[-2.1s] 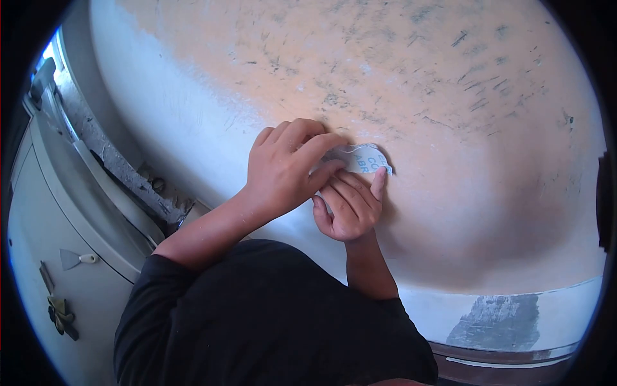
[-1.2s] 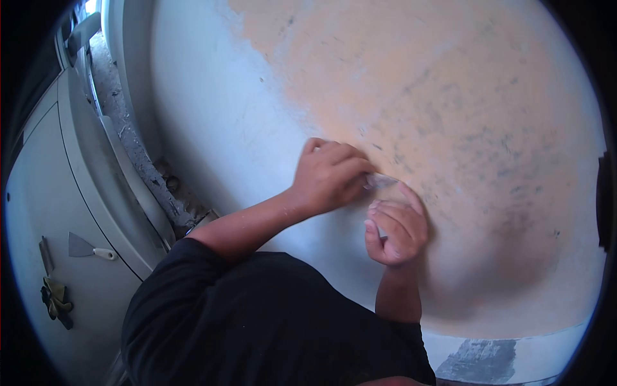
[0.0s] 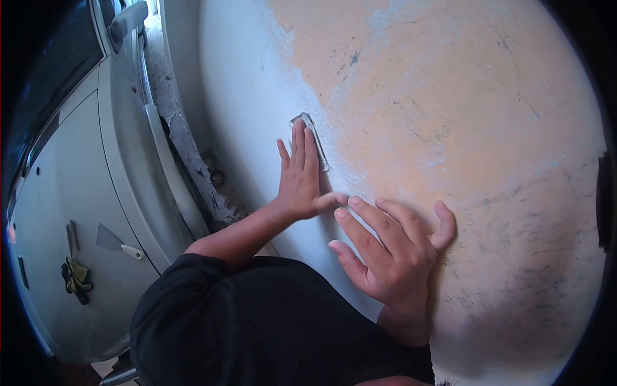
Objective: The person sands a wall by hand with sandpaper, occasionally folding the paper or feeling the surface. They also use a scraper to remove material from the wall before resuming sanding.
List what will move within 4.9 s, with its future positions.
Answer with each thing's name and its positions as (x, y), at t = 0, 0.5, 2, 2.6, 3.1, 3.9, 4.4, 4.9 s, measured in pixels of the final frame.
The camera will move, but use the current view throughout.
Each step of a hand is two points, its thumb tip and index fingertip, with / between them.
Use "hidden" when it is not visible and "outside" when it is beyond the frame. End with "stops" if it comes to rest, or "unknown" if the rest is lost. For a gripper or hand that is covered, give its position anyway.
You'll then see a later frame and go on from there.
piece of gray sandpaper: (310, 140) (301, 116) (282, 84) outside (250, 28) (295, 133) (298, 121) (280, 84)
left hand: (346, 189)/(303, 118) (341, 168)/(293, 97) (285, 93)/(277, 92) (263, 8)/outside (262, 41)/(260, 28) (308, 147)/(314, 132) (317, 144)/(323, 126) (298, 104)/(300, 83)
right hand: (345, 237)/(350, 215) (338, 241)/(340, 213) (324, 260)/(322, 214) (319, 258)/(316, 213) (315, 253)/(312, 208) (314, 256)/(308, 212) (310, 255)/(305, 214) (308, 254)/(305, 218)

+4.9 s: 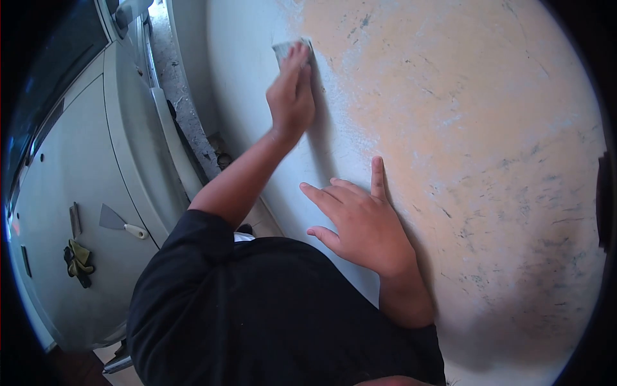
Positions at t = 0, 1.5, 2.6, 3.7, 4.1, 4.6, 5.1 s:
piece of gray sandpaper: (290, 53) (307, 149) (302, 40) (280, 90) (289, 23) (270, 85) (292, 182)
left hand: (308, 72)/(310, 52) (304, 147)/(307, 138) (298, 55)/(299, 37) (279, 103)/(279, 87) (286, 47)/(288, 29) (263, 96)/(267, 81) (291, 171)/(297, 162)
right hand: (317, 225)/(314, 186) (321, 204)/(329, 151) (313, 224)/(308, 183) (309, 221)/(304, 179) stops

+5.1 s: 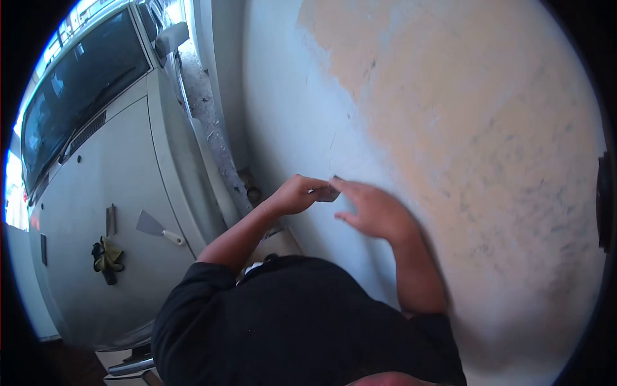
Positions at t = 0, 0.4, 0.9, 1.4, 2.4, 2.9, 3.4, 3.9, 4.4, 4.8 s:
piece of gray sandpaper: (325, 194) (344, 260) (397, 322) (396, 350) (446, 342) (453, 371) (436, 368) (423, 365) (429, 369) (434, 372)
left hand: (324, 184)/(328, 178) (344, 251)/(352, 237) (389, 317)/(398, 293) (388, 346)/(399, 337) (445, 302)/(463, 300) (452, 296)/(474, 288) (459, 295)/(484, 290) stops
right hand: (340, 216)/(336, 181) (366, 269)/(366, 246) (406, 333)/(415, 321) (399, 357)/(400, 348) (427, 339)/(447, 338) (450, 356)/(457, 370) (441, 367)/(436, 375) (431, 368)/(421, 367) (415, 365)/(410, 359) (420, 369)/(417, 363)

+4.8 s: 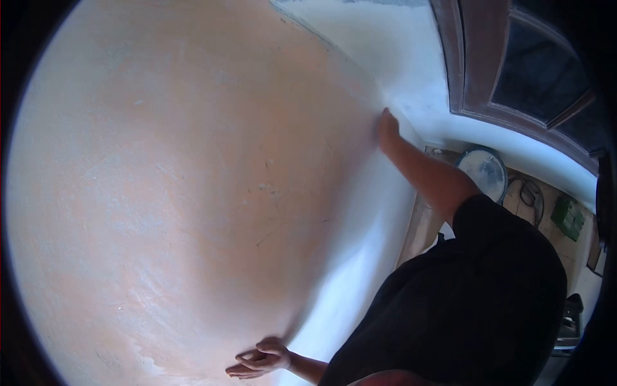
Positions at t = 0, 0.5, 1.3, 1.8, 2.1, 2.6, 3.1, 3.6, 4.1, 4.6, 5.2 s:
piece of gray sandpaper: (362, 106) (356, 97) (362, 90) (345, 99) (351, 102) (315, 122) (281, 149) (294, 240) (183, 368) outside outside
right hand: (380, 114)/(380, 115) (349, 108)/(358, 92) (355, 99)/(360, 76) (349, 112)/(345, 84) (347, 116)/(350, 87) (315, 143)/(307, 108) (291, 185)/(270, 161) (305, 256)/(283, 247) (201, 368)/(183, 370) outside outside

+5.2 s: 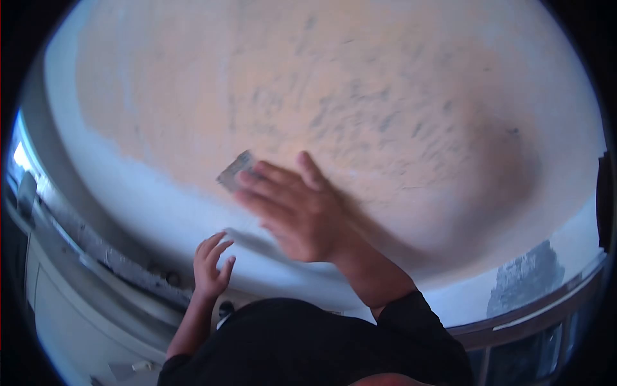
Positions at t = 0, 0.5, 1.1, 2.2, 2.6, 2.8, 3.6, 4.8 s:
piece of gray sandpaper: (239, 173) (323, 242) (236, 232) (122, 152) (123, 157) (99, 127) (125, 160) (86, 124)
left hand: (234, 256)/(230, 241) (290, 267)/(282, 245) (229, 242)/(222, 232) (116, 163)/(118, 147) (122, 163)/(123, 150) (102, 148)/(101, 130) (127, 168)/(127, 154) (108, 134)/(91, 123)
right hand: (266, 216)/(245, 190) (340, 226)/(333, 200) (298, 246)/(301, 232) (198, 178)/(202, 167) (199, 175)/(203, 166) (198, 181)/(201, 172) (198, 194)/(198, 183) (196, 184)/(198, 174)

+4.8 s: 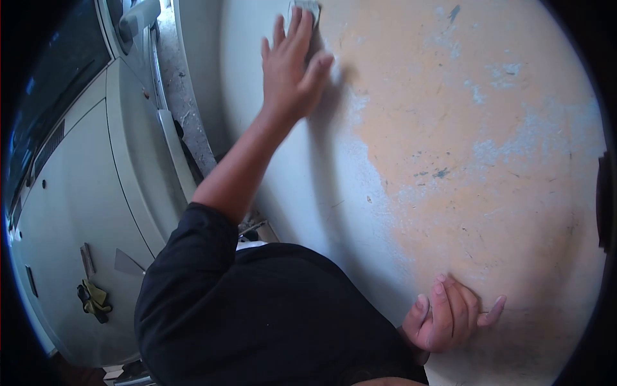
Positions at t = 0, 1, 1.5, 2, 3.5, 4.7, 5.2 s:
piece of gray sandpaper: (306, 15) (332, 47) (317, 124) (327, 108) (302, 38) (326, 74) (325, 100)
left hand: (339, 67)/(310, 17) (368, 118)/(337, 52) (303, 117)/(301, 90) (330, 126)/(324, 89) (305, 61)/(309, 50) (313, 81)/(317, 75) (306, 93)/(319, 75)
right hand: (429, 294)/(438, 285) (420, 304)/(426, 292) (417, 306)/(423, 295) (415, 308)/(417, 297) (418, 298)/(424, 288) stops

